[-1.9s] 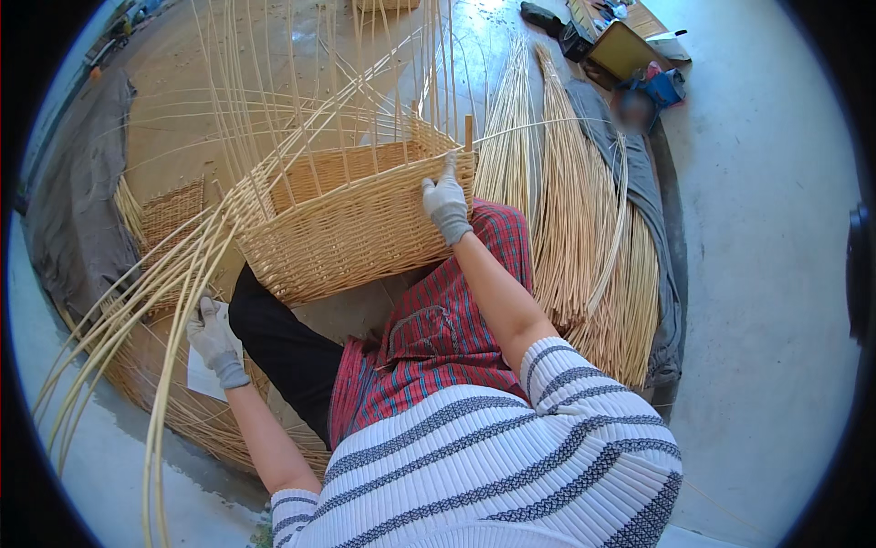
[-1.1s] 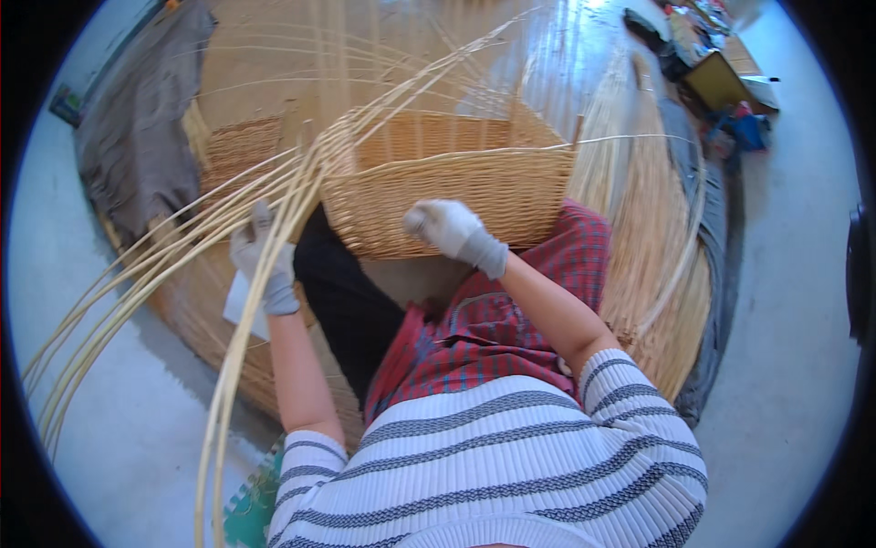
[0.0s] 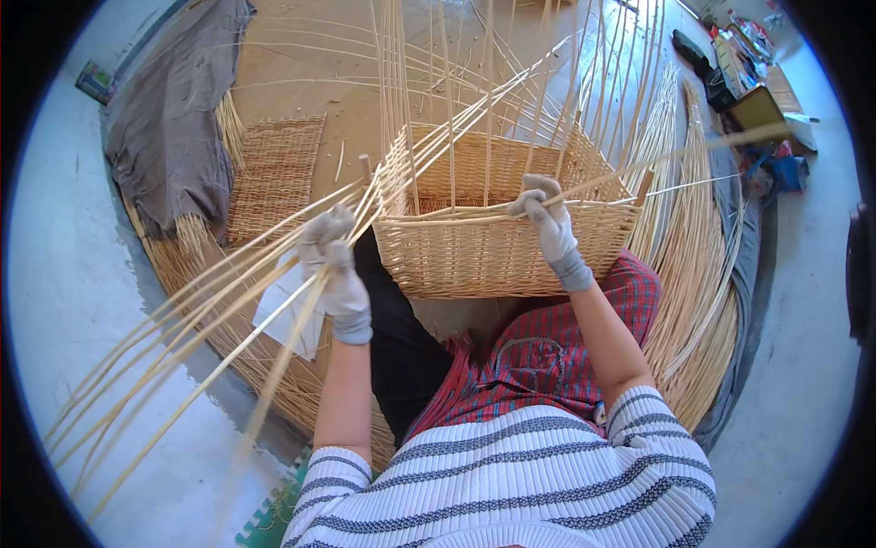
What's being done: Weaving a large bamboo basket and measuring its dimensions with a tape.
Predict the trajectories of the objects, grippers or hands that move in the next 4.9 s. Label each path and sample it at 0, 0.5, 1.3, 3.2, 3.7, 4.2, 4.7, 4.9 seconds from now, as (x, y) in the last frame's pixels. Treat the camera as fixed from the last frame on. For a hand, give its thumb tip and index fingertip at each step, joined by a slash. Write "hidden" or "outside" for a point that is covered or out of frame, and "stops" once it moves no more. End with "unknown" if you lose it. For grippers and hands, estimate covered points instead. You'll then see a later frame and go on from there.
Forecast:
large rectangular woven basket with loose strands: (500, 216) (506, 215) (506, 212) (519, 211) (500, 217) (533, 211) (529, 214) (522, 219)
left hand: (349, 234)/(335, 213) (426, 219)/(379, 199) (407, 204)/(388, 191) (471, 176)/(462, 175) (524, 188)/(510, 211) (553, 161)/(534, 147) (576, 194)/(566, 201) (593, 174)/(578, 187)
right hand: (537, 193)/(528, 193) (522, 195)/(520, 191) (417, 91)/(441, 32) (608, 204)/(607, 201) (607, 171)/(607, 160) (645, 207)/(647, 203) (648, 175)/(663, 162) (660, 203)/(661, 198)

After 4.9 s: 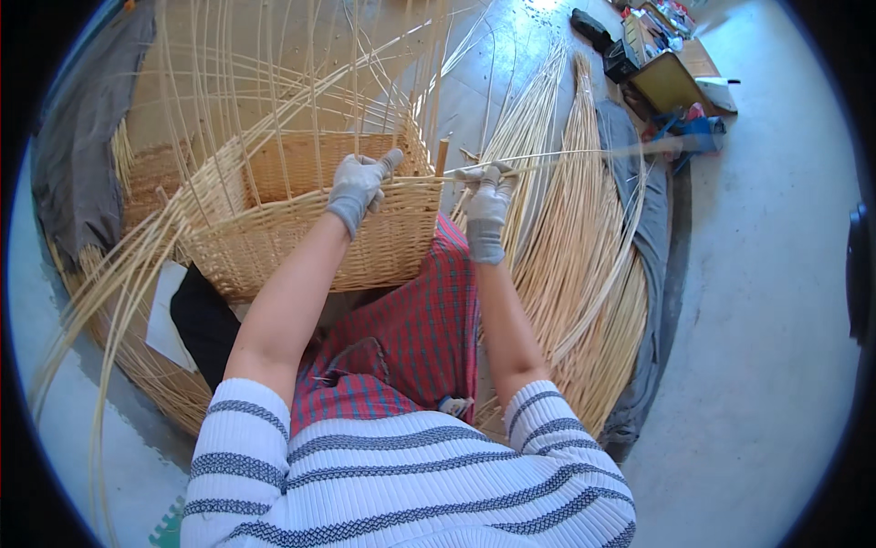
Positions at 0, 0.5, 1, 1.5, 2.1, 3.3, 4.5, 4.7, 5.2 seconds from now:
left hand: (395, 153)/(383, 170) (250, 254)/(239, 227) (215, 255)/(199, 220) (215, 252)/(199, 220) (226, 198)/(226, 196) (255, 173)/(243, 178) (353, 181)/(343, 192) (354, 182)/(345, 199) (378, 152)/(372, 149)
right hand: (484, 171)/(486, 166) (374, 226)/(366, 231) (224, 147)/(280, 147) (158, 114)/(188, 91) (330, 194)/(321, 201) (381, 182)/(383, 181) (391, 117)/(390, 87) (432, 137)/(446, 109) (502, 177)/(505, 176)

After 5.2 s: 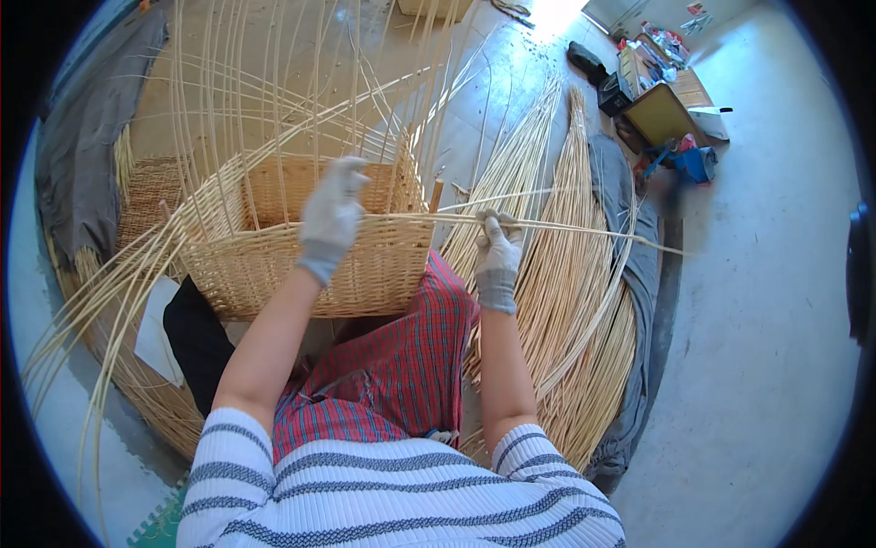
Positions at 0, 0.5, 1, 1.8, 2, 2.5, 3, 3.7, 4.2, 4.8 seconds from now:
large rectangular woven basket with loose strands: (312, 233) (304, 234) (310, 236) (308, 235) (293, 229) (265, 243) (262, 237) (287, 229) (269, 230) (298, 231)
left hand: (361, 181)/(356, 178) (411, 209)/(400, 169) (415, 237)/(422, 186) (337, 240)/(336, 209) (143, 283)/(147, 283) (147, 296)/(159, 294) (144, 273)/(130, 236) (213, 244)/(194, 228) (221, 237)/(196, 211) (215, 257)/(208, 249)
right hand: (485, 206)/(488, 206) (523, 154)/(528, 147) (413, 238)/(412, 211) (426, 192)/(435, 191) (339, 229)/(344, 221) (141, 404)/(119, 378) (193, 422)/(199, 406) (307, 212)/(306, 208) (221, 179)/(225, 171) (350, 213)/(349, 206)

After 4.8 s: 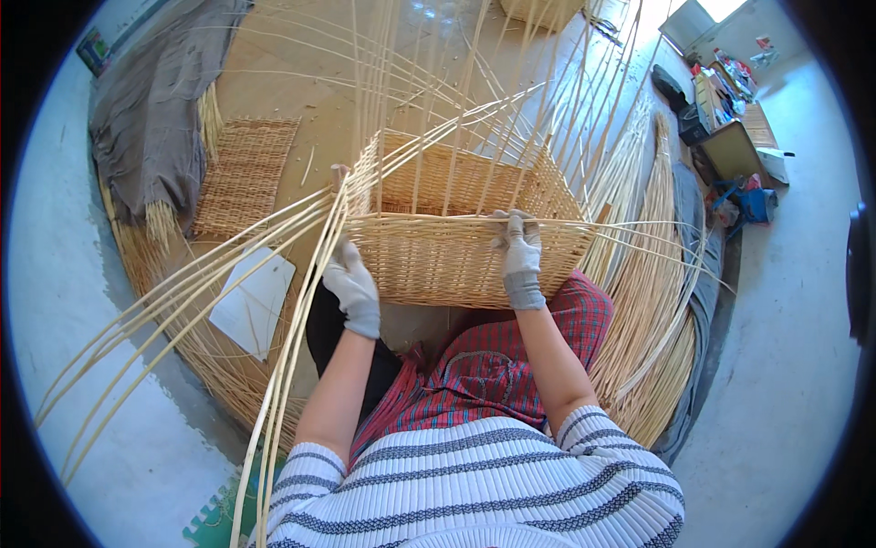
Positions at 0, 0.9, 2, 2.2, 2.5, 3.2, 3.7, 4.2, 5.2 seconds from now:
left hand: (360, 235)/(348, 225) (431, 177)/(404, 183) (529, 217)/(519, 214) (533, 215)/(522, 219) (459, 243)/(452, 222) (321, 259)/(327, 257) (382, 214)/(385, 194) (394, 222)/(395, 210) (456, 198)/(437, 207)
right hand: (516, 218)/(512, 210) (532, 213)/(521, 213) (584, 182)/(600, 167) (604, 216)/(619, 197) (544, 237)/(564, 198) (352, 366)/(335, 372) (478, 212)/(489, 208) (497, 221)/(494, 211) (547, 220)/(544, 211)

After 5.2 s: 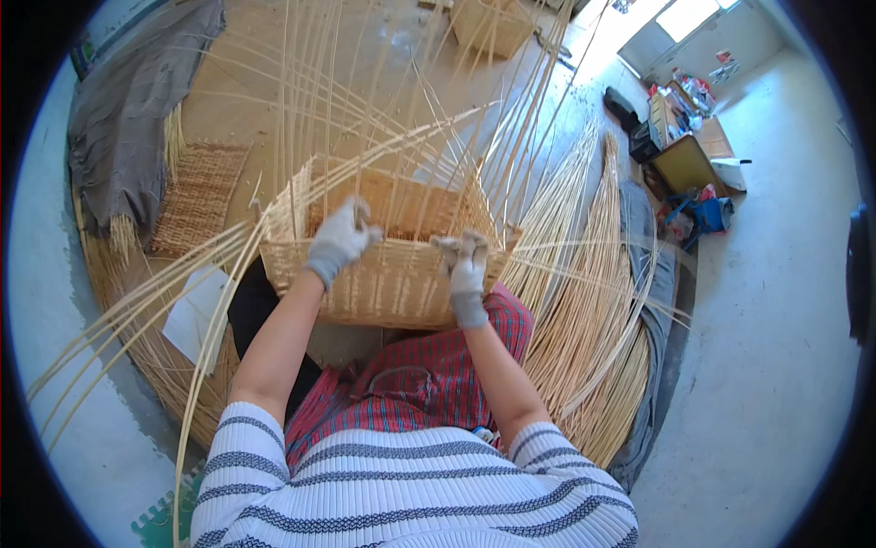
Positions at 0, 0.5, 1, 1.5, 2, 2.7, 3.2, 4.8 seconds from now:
left hand: (379, 216)/(363, 225) (415, 233)/(408, 231) (456, 251)/(466, 212) (477, 256)/(507, 231) (501, 262)/(502, 231) (380, 291)/(386, 282) (241, 306)/(236, 286) (309, 231)/(287, 200)
right hand: (468, 236)/(466, 227) (486, 231)/(503, 220) (545, 257)/(544, 255) (580, 247)/(577, 241) (485, 266)/(492, 238) (489, 239)/(502, 237) (233, 368)/(216, 346) (309, 126)/(312, 103)

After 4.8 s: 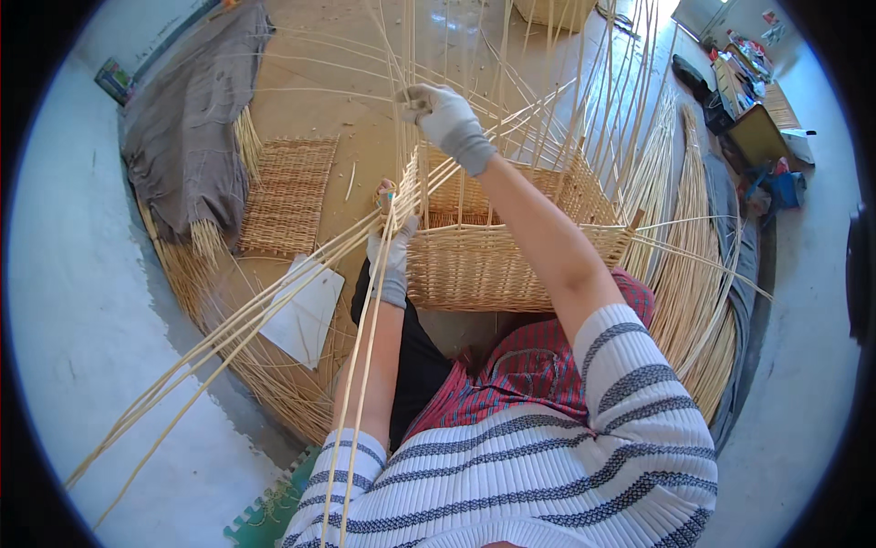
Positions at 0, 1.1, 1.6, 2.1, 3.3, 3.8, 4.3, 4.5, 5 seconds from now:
left hand: (419, 222)/(388, 194) (455, 219)/(453, 226) (465, 195)/(436, 196) (511, 216)/(503, 230) (402, 272)/(395, 246) (371, 263)/(360, 231) (377, 253)/(361, 229) (371, 247)/(365, 230) (396, 252)/(395, 229)
right hand: (412, 117)/(409, 93) (491, 157)/(496, 127) (557, 222)/(555, 221) (561, 157)/(579, 126) (545, 231)/(556, 202) (394, 158)/(440, 161) (350, 117)/(408, 62) (365, 160)/(368, 133) (512, 219)/(510, 218)

